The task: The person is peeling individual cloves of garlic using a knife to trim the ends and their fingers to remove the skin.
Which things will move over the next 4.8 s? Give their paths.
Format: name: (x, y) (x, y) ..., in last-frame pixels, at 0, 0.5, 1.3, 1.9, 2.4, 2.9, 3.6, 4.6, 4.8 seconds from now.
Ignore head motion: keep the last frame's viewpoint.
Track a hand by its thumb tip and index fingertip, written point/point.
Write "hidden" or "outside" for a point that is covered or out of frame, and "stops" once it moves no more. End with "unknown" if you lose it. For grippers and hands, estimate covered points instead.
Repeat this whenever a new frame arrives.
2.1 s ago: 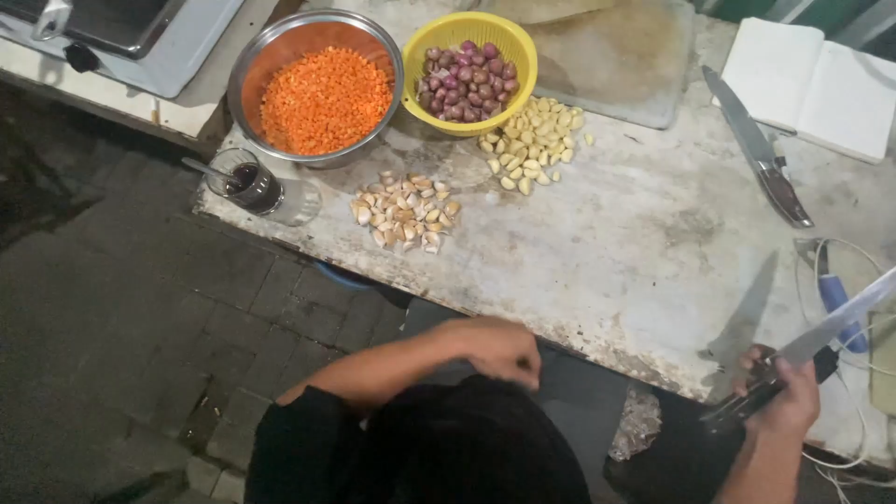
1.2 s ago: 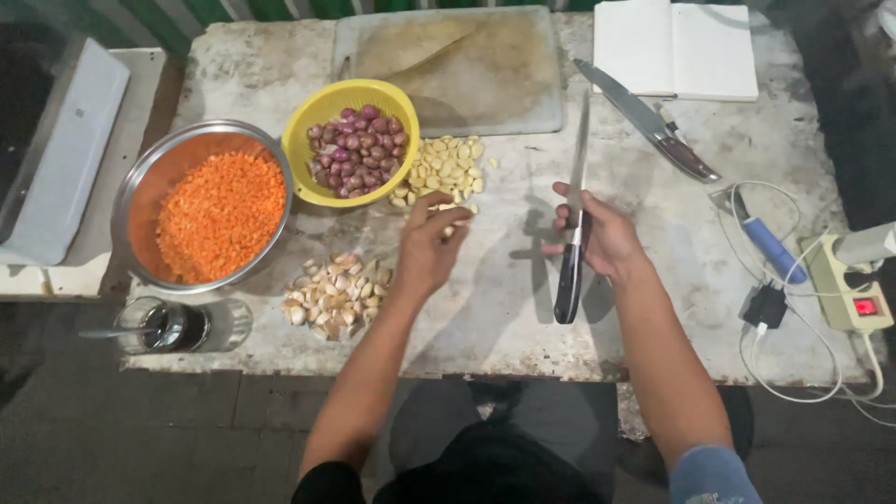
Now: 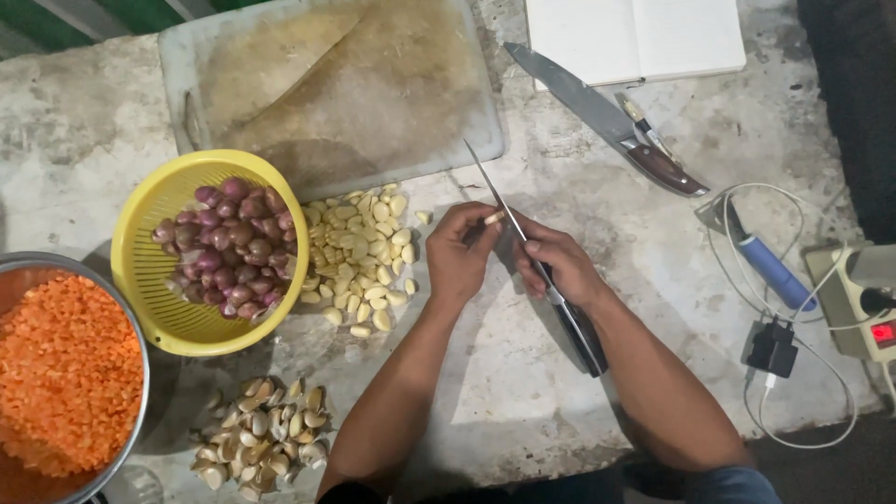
left hand: (497, 224)/(493, 209) (497, 224)/(499, 218) (504, 231)/(497, 216) (493, 220)/(502, 207) (491, 215)/(495, 203) (474, 206)/(477, 191) (474, 208)/(477, 194) (485, 213)/(485, 203) (485, 210)/(486, 201)
right hand: (527, 247)/(504, 215) (528, 245)/(505, 212) (527, 249)/(510, 214) (548, 234)/(527, 233) (547, 227)/(527, 227) (543, 228)/(514, 205) (533, 237)/(520, 208) (526, 247)/(505, 212) (531, 245)/(506, 207)

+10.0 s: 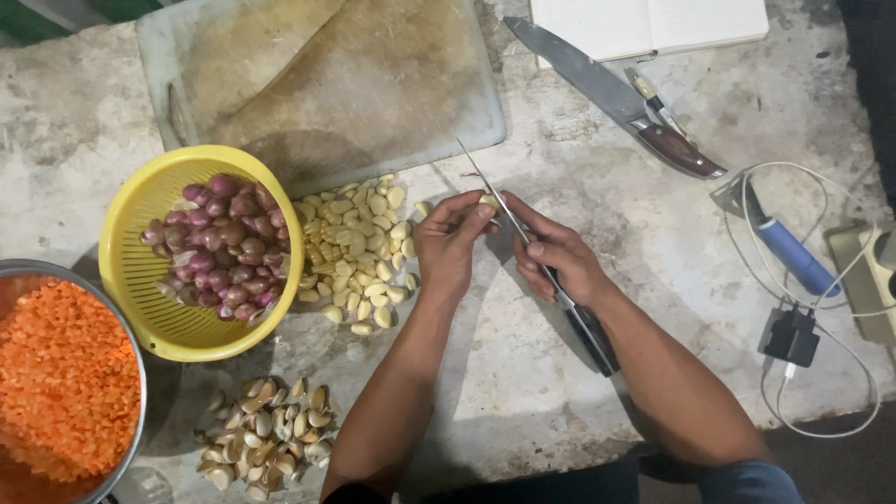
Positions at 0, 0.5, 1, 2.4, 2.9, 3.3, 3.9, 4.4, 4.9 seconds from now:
right hand: (531, 249)/(506, 200) (530, 247)/(502, 205) (538, 239)/(502, 199) (545, 238)/(502, 201) (539, 245)/(493, 206) (540, 244)/(494, 205) stops

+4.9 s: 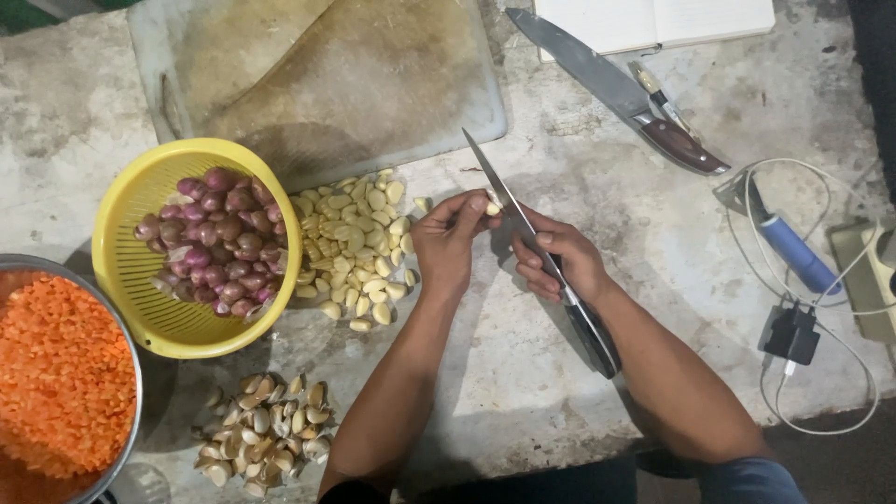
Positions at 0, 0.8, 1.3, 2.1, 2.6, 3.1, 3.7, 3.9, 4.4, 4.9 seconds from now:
garlic clove: (493, 207) (487, 202) (463, 190) (489, 198) (490, 199) (490, 198) hidden hidden hidden hidden
left hand: (481, 197)/(484, 192) (474, 200)/(467, 178) (454, 193)/(446, 180) (483, 200)/(476, 189) (487, 201)/(479, 191) (485, 200)/(479, 189) (467, 198)/(462, 187) (442, 203)/(459, 196) (409, 209)/(416, 194) (426, 227)/(422, 221)
right hand: (535, 236)/(499, 200) (544, 229)/(509, 190) (540, 225)/(508, 210) (531, 241)/(505, 196) (533, 238)/(506, 196) (533, 237)/(505, 195) (540, 226)/(515, 212) (543, 221)/(525, 199) (544, 224)/(518, 183) (540, 211)/(518, 199)

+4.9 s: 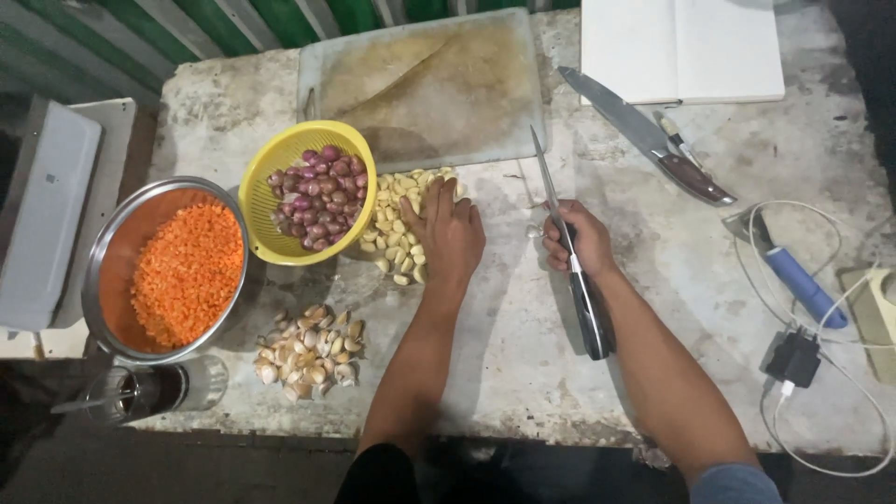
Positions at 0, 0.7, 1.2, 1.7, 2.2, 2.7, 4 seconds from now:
garlic clove: hidden hidden hidden (380, 317) (525, 208) (533, 198) (530, 199)
left hand: (468, 207)/(466, 203) (317, 357)/(312, 355) (351, 327)/(349, 318) (374, 322)/(380, 314) (530, 216)/(522, 197) (532, 204)/(531, 194) (534, 205)/(534, 197)
right hand: (561, 208)/(546, 201) (564, 214)/(554, 218) (564, 218)/(569, 216) (564, 215)/(564, 215) (559, 214)/(546, 200) stops

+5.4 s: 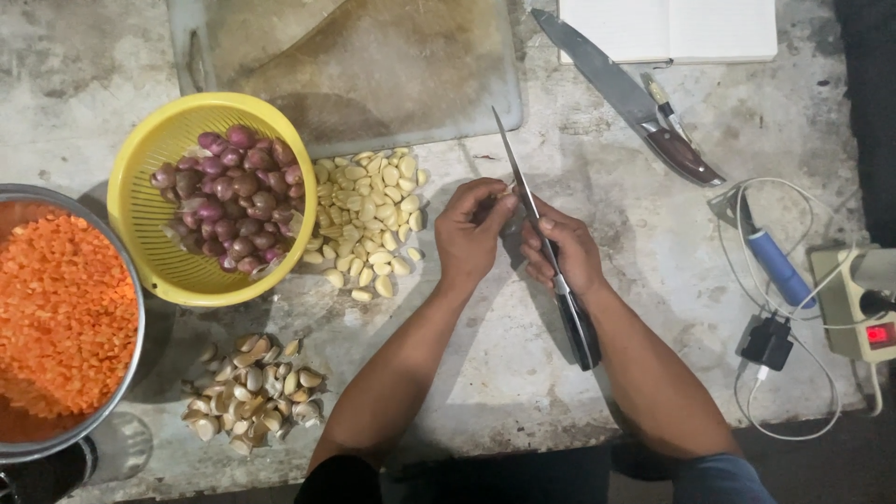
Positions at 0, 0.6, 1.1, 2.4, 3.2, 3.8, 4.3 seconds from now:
garlic clove: (508, 190) (502, 188) (483, 184) (508, 188) stops
left hand: (509, 196)/(503, 184) (485, 184)/(498, 172) (465, 180)/(474, 165) (508, 196)/(502, 179) (506, 195)/(503, 180) (495, 192)/(492, 172) (495, 191)/(498, 175)

